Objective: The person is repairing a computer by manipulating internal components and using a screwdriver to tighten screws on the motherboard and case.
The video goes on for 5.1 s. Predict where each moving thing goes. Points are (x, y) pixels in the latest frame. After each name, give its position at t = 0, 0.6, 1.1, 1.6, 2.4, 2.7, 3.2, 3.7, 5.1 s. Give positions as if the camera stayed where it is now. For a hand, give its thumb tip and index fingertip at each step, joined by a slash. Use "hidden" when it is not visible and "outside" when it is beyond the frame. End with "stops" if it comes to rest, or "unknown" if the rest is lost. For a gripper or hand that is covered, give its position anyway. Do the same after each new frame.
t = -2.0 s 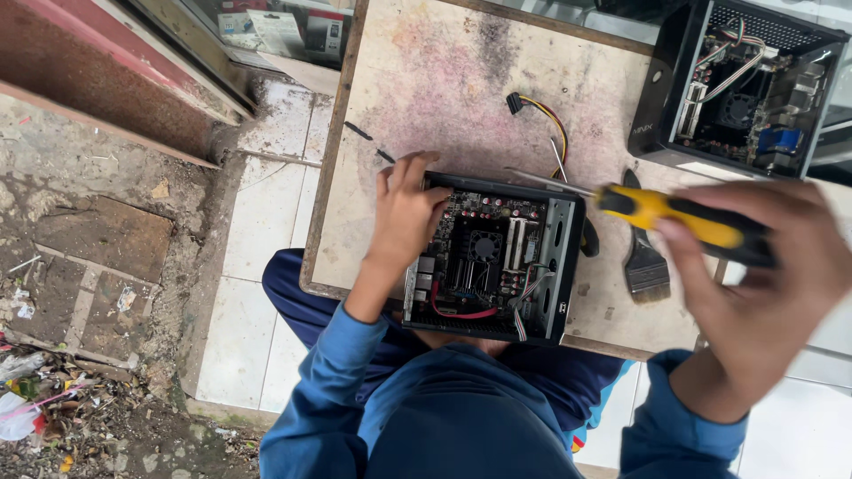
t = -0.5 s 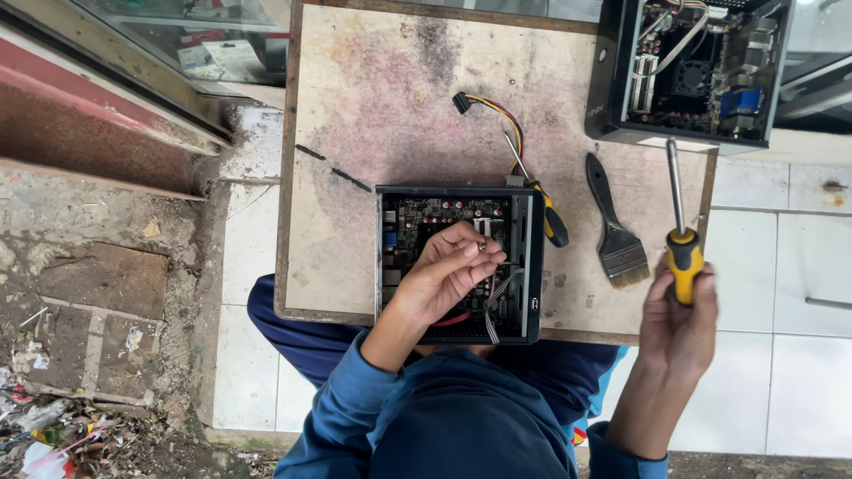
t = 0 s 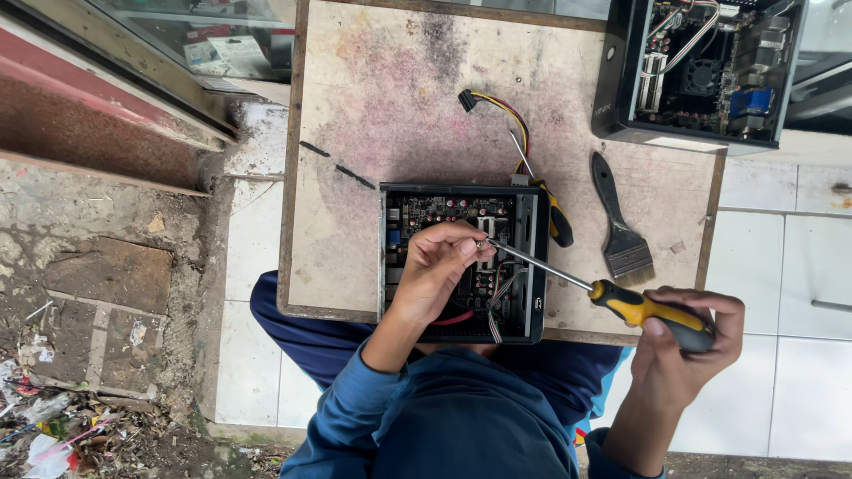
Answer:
yellow and black screwdriver: (618, 299) (606, 304) (585, 301) (577, 280) (651, 281) (629, 277) (595, 267) (564, 260) (547, 243)
small metal screw: (483, 241) (475, 242) (466, 235) (467, 222) (546, 209) (526, 210) (500, 199) (489, 195) (482, 195)
left hand: (472, 246)/(480, 235) (469, 241)/(475, 234) (463, 234)/(466, 225) (478, 243)/(479, 213) (408, 209)/(399, 188) (487, 278)/(464, 232) (477, 276)/(465, 243) stops
right hand: (652, 318)/(691, 305) (633, 325)/(680, 316) (612, 330)/(653, 310) (619, 309)/(621, 281) (704, 317)/(705, 296) (681, 307)/(691, 296) (628, 286)/(658, 291) (576, 277)/(621, 283) (558, 251)/(597, 252)

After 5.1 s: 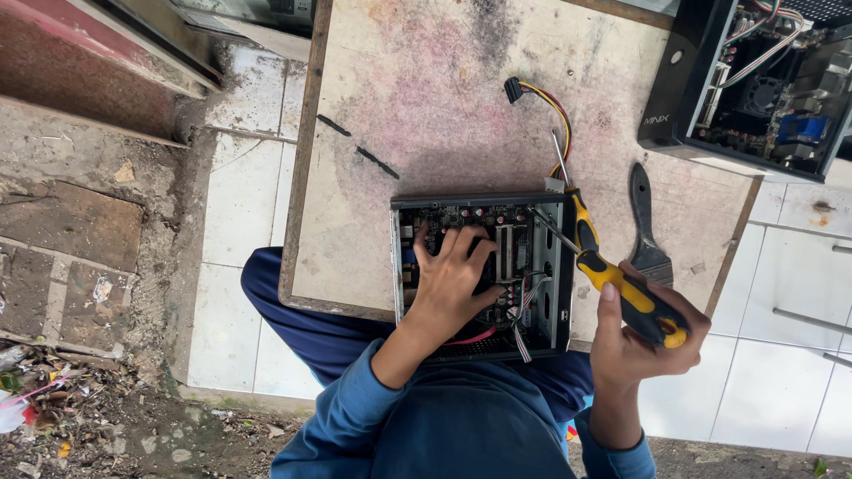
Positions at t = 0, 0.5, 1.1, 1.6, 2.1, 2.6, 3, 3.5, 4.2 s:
yellow and black screwdriver: (602, 273) (604, 256) (597, 249) (605, 237) (602, 206) (589, 215) (569, 214) (588, 207) (576, 208)
left hand: (500, 288)/(492, 252) (499, 288)/(492, 252) (498, 290)/(490, 251) (498, 289)/(490, 250) (498, 288)/(490, 249) (499, 289)/(492, 251) (499, 288)/(492, 252) (498, 287)/(493, 251) (549, 253)/(532, 201)
right hand: (614, 283)/(658, 290) (606, 261)/(670, 262) (597, 251)/(660, 248) (602, 243)/(660, 234) (598, 220)/(648, 186) (635, 221)/(612, 217) (559, 231)/(591, 228) (602, 218)/(621, 206) (588, 177)/(628, 203)

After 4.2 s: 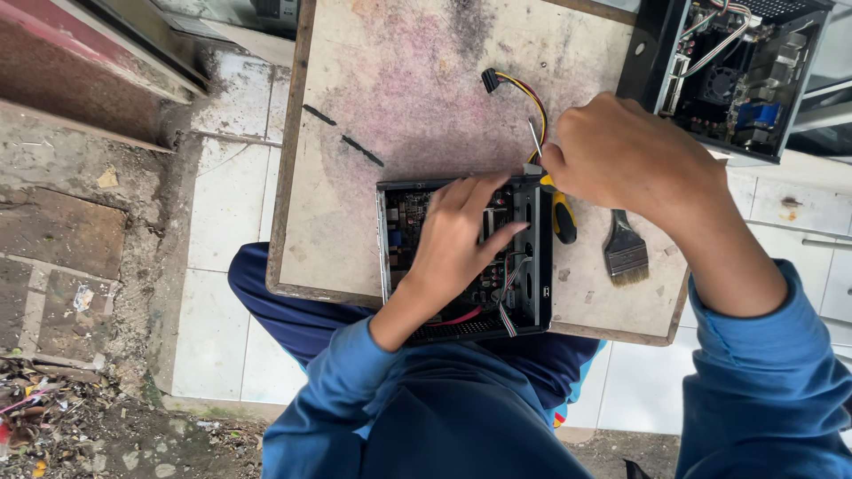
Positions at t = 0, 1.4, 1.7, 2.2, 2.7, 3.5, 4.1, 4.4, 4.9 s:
yellow and black screwdriver: (547, 178) (722, 219) hidden (704, 259) (818, 294) hidden hidden hidden outside
left hand: (524, 226)/(507, 177) (583, 221)/(573, 168) (563, 214)/(564, 197) (567, 210)/(566, 180) (536, 201)/(561, 158) (500, 193)/(495, 168) (501, 203)/(523, 165) (513, 202)/(514, 159) (481, 200)/(481, 187)
right hand: (556, 148)/(594, 172) (568, 151)/(601, 153) (600, 217)/(578, 195) (557, 196)/(585, 207) (585, 198)/(602, 175) (599, 216)/(582, 192) (624, 227)/(614, 202) (663, 242)/(665, 204) (689, 213)/(731, 188)

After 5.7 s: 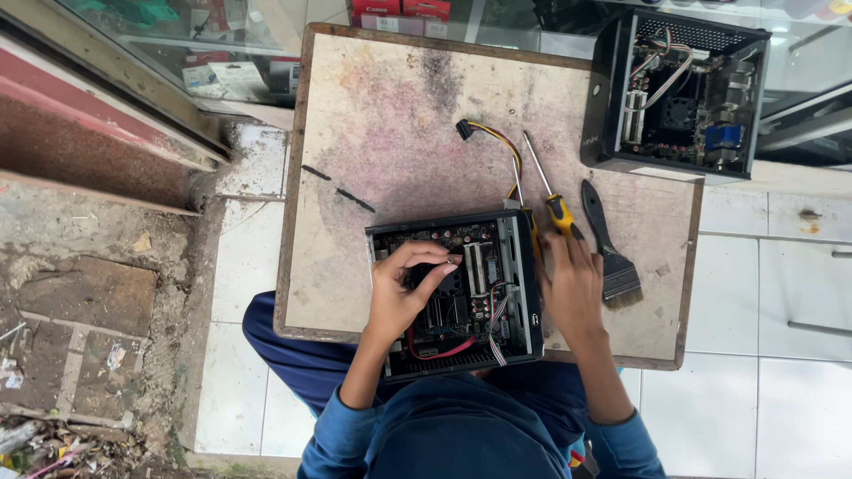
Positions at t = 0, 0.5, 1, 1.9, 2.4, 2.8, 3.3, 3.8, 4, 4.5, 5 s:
open black mini PC case: (455, 295) (455, 295) (455, 295) (455, 295) (455, 295) (455, 295) (450, 296) (409, 279) (407, 275) (426, 290) (425, 306)
yellow and black screwdriver: (531, 226) (616, 256) (566, 325) (535, 342) (521, 324) (533, 311) (594, 303) (605, 317) (592, 319) (566, 316) (516, 300)
small metal screw: (455, 261) (441, 288) (457, 297) (448, 288) (467, 294) (468, 277) (543, 255) (554, 262) (547, 268) (547, 261) (507, 251)
left hand: (451, 267)/(449, 253) (433, 289)/(441, 286) (454, 291)/(457, 289) (444, 289)/(448, 282) (466, 296)/(469, 279) (440, 304)/(432, 274) (497, 362)/(484, 339) (361, 316)/(363, 315) (351, 291)/(285, 277) (371, 268)/(362, 223) (423, 296)/(412, 262)
right hand: (540, 259)/(544, 241) (659, 289)/(672, 267) (637, 342)/(627, 319) (599, 377)/(626, 333) (574, 330)/(561, 312) (587, 324)/(575, 307) (648, 322)/(631, 310) (659, 332)/(643, 320) (654, 334)/(639, 324) (651, 329)/(638, 321) (623, 324)/(612, 310)

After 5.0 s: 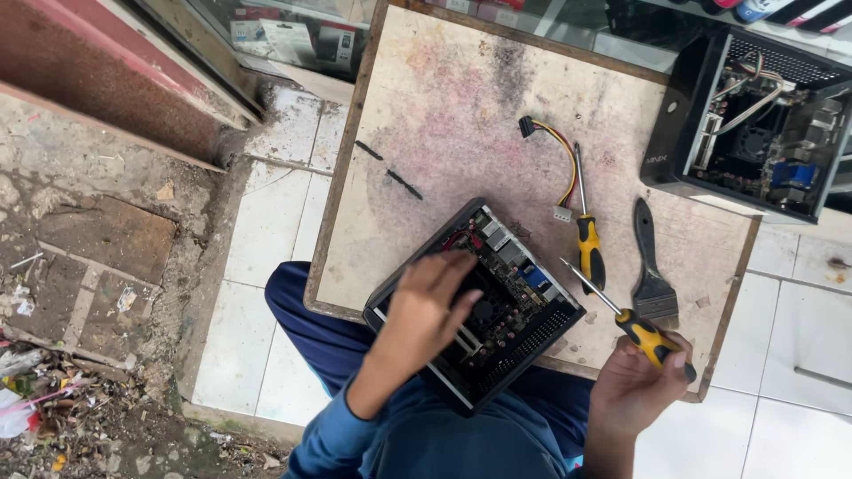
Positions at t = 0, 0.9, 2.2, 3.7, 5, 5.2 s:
yellow and black screwdriver: (632, 325) (592, 292) (535, 270) (510, 238) (483, 208) (484, 210)
small metal screw: (562, 259) (522, 235) (475, 219) hidden hidden hidden
left hand: (478, 294)/(472, 257) (494, 333)/(483, 270) stops
right hand: (679, 354)/(668, 337) (633, 312)/(623, 296) (550, 284)/(573, 280) (523, 230)/(538, 232) (466, 217)/(509, 208) (517, 223)/(475, 202)

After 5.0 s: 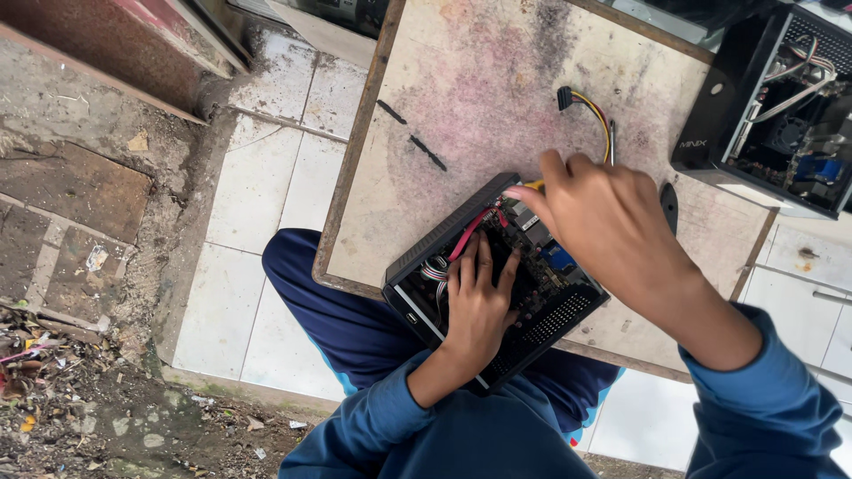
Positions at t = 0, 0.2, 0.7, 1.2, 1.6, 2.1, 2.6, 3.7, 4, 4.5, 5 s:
open black mini PC case: (493, 279) (493, 280) (491, 280) (501, 294) (510, 294) (518, 293) (505, 286) (493, 284) (493, 285) (502, 287) (527, 290)
yellow and black screwdriver: (535, 186) (535, 188) (534, 193) (546, 200) (557, 206) (574, 216) (757, 319) (690, 359) (691, 360) (692, 362) (700, 353)
left hand: (512, 317)/(517, 250) (512, 319)/(516, 252) (513, 317)/(514, 250) (532, 210)/(514, 179) (521, 196)/(501, 170) (547, 226)/(542, 172) (509, 199)/(510, 200) (484, 203)/(496, 206) (488, 198)/(496, 195) (496, 188)/(501, 195) (558, 257)/(551, 236)
right hand: (514, 195)/(565, 187) (570, 205)/(526, 178) (529, 202)/(537, 177) (523, 177)/(529, 166) (580, 214)/(510, 173) (559, 237)/(576, 199) (833, 368)/outside (749, 391)/(784, 403) (750, 392)/(785, 404) (755, 397)/(784, 409) (764, 384)/(787, 392)

